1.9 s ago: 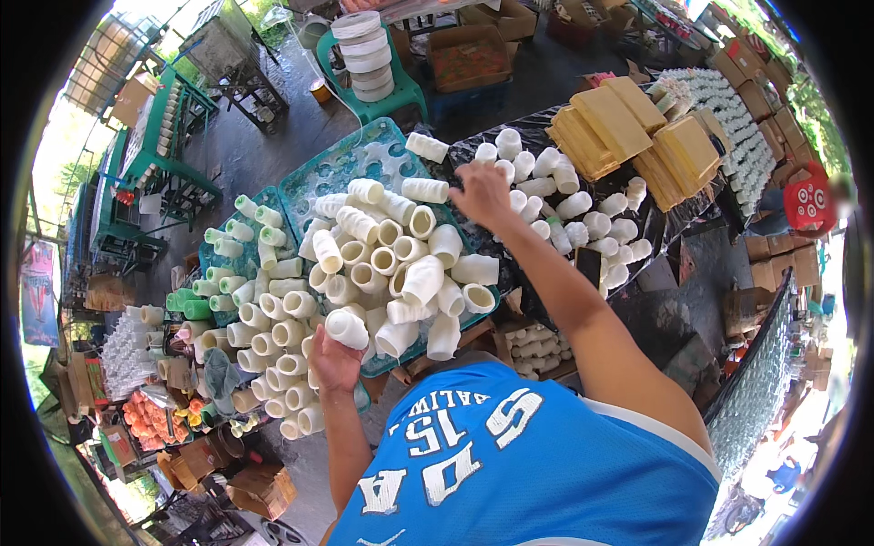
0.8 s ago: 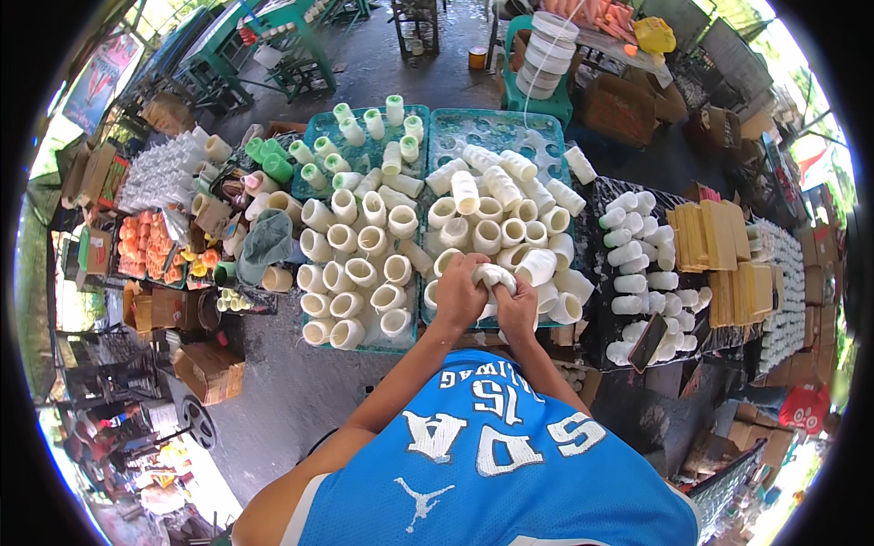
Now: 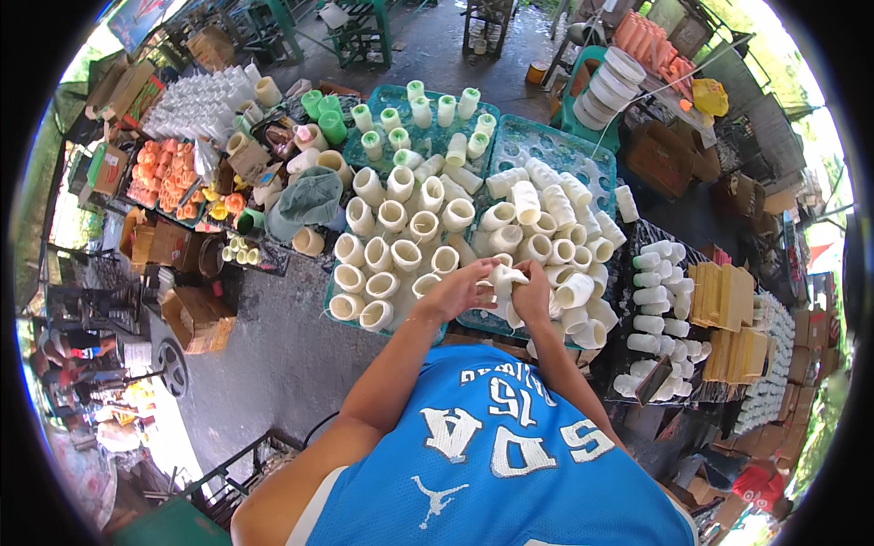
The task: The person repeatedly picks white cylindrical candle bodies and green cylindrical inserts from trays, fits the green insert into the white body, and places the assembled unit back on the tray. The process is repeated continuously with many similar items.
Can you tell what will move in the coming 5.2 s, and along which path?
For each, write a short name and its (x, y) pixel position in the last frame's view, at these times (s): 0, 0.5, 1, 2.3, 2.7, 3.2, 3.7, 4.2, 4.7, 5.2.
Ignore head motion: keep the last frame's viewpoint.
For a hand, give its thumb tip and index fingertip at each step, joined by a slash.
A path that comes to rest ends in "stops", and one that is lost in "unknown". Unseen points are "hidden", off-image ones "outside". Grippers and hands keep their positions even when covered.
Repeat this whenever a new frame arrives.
white flexible candle mold: (503, 280) (494, 295) (511, 288) (523, 306) (523, 307) (523, 307) hidden hidden hidden hidden
white flexible candle mold: (477, 146) (477, 146) (477, 146) (477, 146) (473, 156) (500, 156) (565, 259) (564, 268) (558, 275) (570, 282)
white figurine candle with green base: (479, 139) (479, 139) (479, 139) (479, 139) (479, 151) (499, 136) (575, 256) (576, 268) (568, 275) (581, 290)
left hand: (489, 270)/(503, 261) (496, 261)/(495, 263) (519, 269)/(519, 274) (479, 156)/(469, 135) (478, 163)/(472, 148) (501, 153)/(492, 131) (546, 238)/(561, 223) (544, 241)/(574, 236) (534, 260)/(551, 247) (547, 253)/(566, 237)
right hand: (511, 277)/(515, 270) (504, 314)/(506, 293) (517, 293)/(521, 287) (529, 322)/(525, 308) (587, 365)/(586, 354) (553, 244)/(550, 232) (585, 246)/(558, 236) (579, 255)/(559, 247) (580, 268)/(562, 245) (597, 274)/(585, 235)

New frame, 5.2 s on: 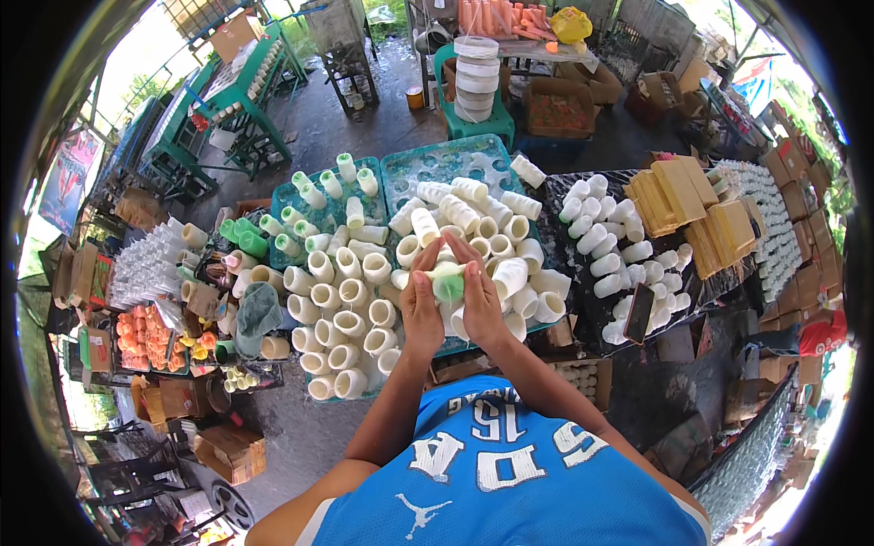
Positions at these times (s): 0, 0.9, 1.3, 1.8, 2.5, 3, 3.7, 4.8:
white flexible candle mold: (448, 283) (450, 292) (456, 283) (450, 265) (449, 264) (456, 262) (459, 278) (461, 259)
white figurine candle with green base: (448, 287) (448, 328) (452, 309) (434, 277) (431, 289) (448, 295) (449, 318) (529, 332)
left hand: (416, 270)/(438, 244) (416, 262)/(444, 264) (426, 266)/(457, 256) (429, 271)/(446, 243) (416, 266)/(446, 237) (420, 262)/(444, 242) (444, 265)/(468, 263) (431, 225)/(445, 236)
right hand: (472, 262)/(454, 232) (466, 263)/(457, 268) (470, 247)/(457, 261) (459, 262)/(460, 239) (455, 278)/(464, 237) (479, 262)/(467, 247) (473, 256)/(464, 266) (524, 330)/(526, 323)

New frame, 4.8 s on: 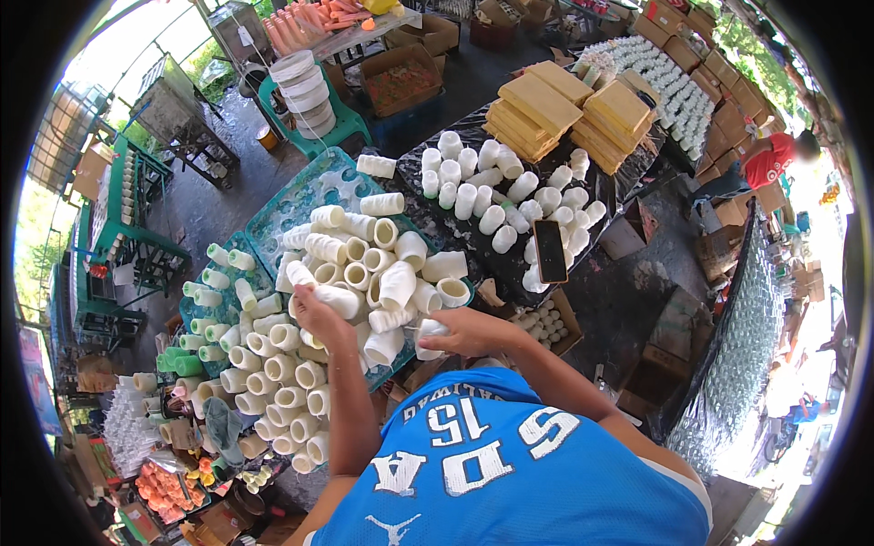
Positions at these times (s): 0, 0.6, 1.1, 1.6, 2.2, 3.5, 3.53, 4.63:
white flexible candle mold: (336, 302) (333, 321) (367, 312) (371, 311) (355, 325) (346, 346) (344, 346) (370, 344)
white figurine candle with green base: (432, 339) (473, 218) stops
left hand: (292, 286)/(312, 288) (317, 318)/(319, 308) (347, 318)/(352, 300) (350, 314)/(357, 294) (357, 331)/(338, 321) (344, 347)/(335, 341) (342, 347)/(333, 341) (233, 331)/(226, 324)
right hand: (421, 343)/(426, 329) (472, 224)/(471, 209) (473, 231)/(470, 211) (419, 258)/(428, 252) (356, 340)/(357, 332) (355, 350)/(336, 336) (355, 351)/(336, 337) (363, 338)/(346, 326)

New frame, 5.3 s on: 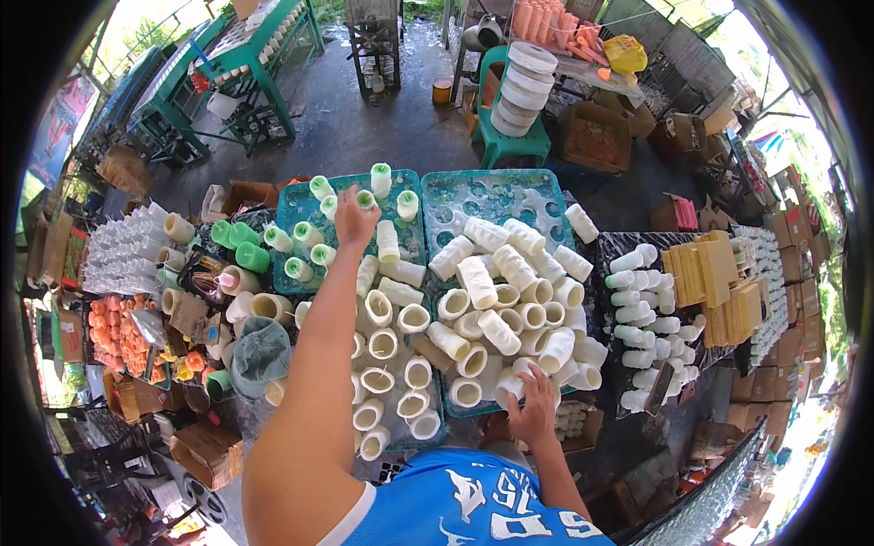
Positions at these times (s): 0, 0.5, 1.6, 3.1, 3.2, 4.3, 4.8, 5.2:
white flexible candle mold: (513, 384) (514, 410) hidden hidden hidden hidden hidden hidden
white flexible candle mold: (365, 203) (447, 315) (534, 375) (533, 384) (522, 373) (535, 362) (519, 344) (522, 329)
white figurine candle with green base: (365, 199) (443, 309) (541, 381) (525, 435) (519, 421) (518, 402) (530, 399) (573, 411)
left hand: (373, 205)/(357, 186) (463, 329)/(408, 269) (508, 370)/(529, 336) (505, 348)/(536, 344) (489, 344)/(521, 330) (501, 349)/(528, 326) (501, 330)/(519, 327) (506, 300)/(518, 299)
right hand: (512, 396)/(520, 374) (506, 352)/(494, 323) (552, 380)/(533, 345) (570, 362)/(546, 357) (550, 383)/(539, 355) (564, 370)/(560, 359) (556, 345)/(536, 344) (564, 407)/(560, 395)

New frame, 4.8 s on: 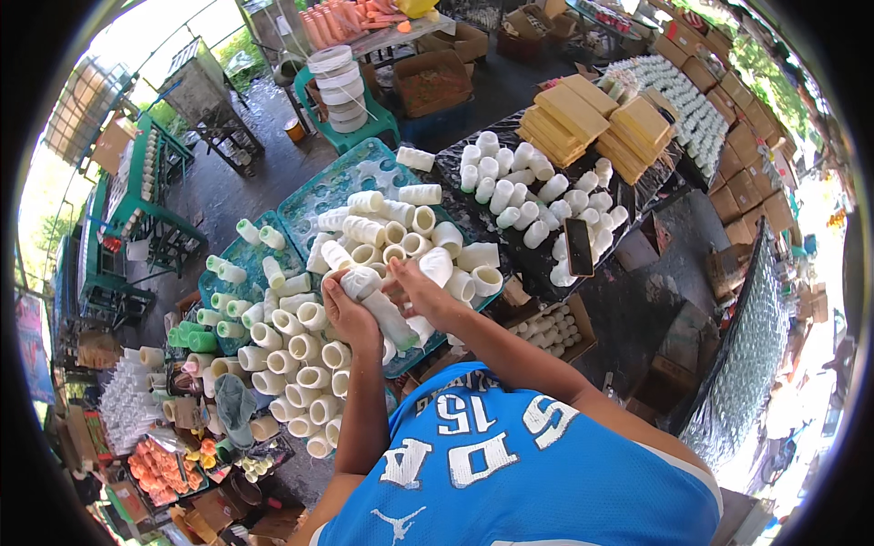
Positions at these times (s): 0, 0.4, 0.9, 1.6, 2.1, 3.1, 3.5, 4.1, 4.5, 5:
white flexible candle mold: (359, 283) (369, 271) (426, 273) (419, 286) (429, 288) (441, 267) (489, 240) (463, 269) (413, 295) (362, 317)
white figurine candle with green base: (392, 322) (458, 314) (539, 254) (519, 235) (519, 234) (536, 234) stops
left hand: (327, 280)/(350, 270) (334, 256)/(350, 250) (398, 268)/(418, 259) (392, 283)/(412, 264) (404, 283)/(424, 266) (416, 259)/(436, 244) (474, 232)/(486, 219) (465, 263)/(450, 251) (403, 293)/(392, 279) (364, 312)/(354, 301)
right hand: (386, 265)/(385, 275) (442, 315)/(449, 307) (532, 265)/(533, 250) (524, 234)/(517, 230) (525, 236)/(518, 230) (534, 199)/(538, 190) (510, 226)/(504, 234) (473, 290)/(483, 285) (431, 319)/(432, 304) (564, 251)/(598, 233)

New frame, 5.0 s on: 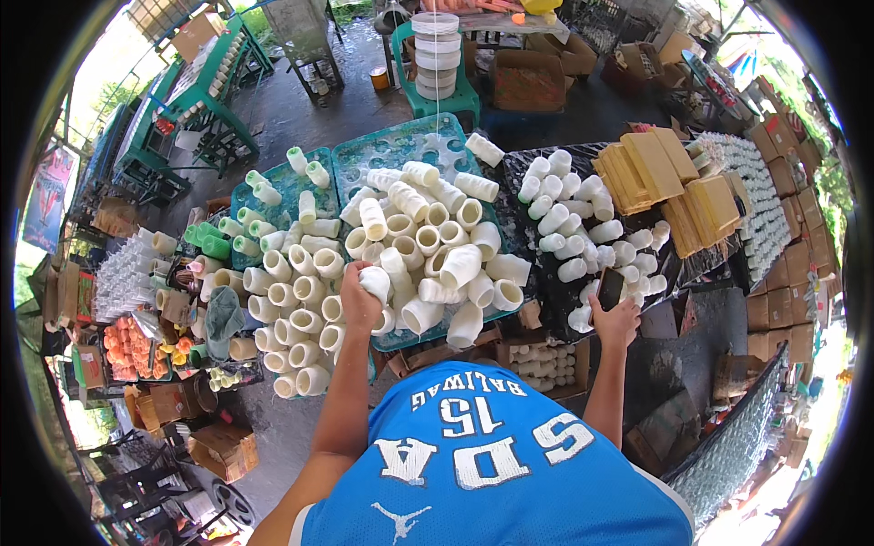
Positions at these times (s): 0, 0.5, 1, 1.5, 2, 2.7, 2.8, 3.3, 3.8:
white flexible candle mold: (374, 284) (385, 293) (386, 309) (388, 340) (376, 334) (370, 328) stops
black smartphone: (610, 289) (614, 298) (537, 365) hidden hidden hidden hidden hidden hidden
left hand: (378, 280)/(373, 266) (391, 287)/(389, 273) (390, 300)/(388, 290) (398, 334)/(391, 323) (383, 324)/(379, 316) (374, 316)/(373, 311) stops
right hand: (592, 297)/(631, 294) (603, 299)/(620, 310) (542, 384)/(537, 365) (446, 361)/(453, 341) (437, 341)/(446, 325) (434, 336)/(444, 324) stops

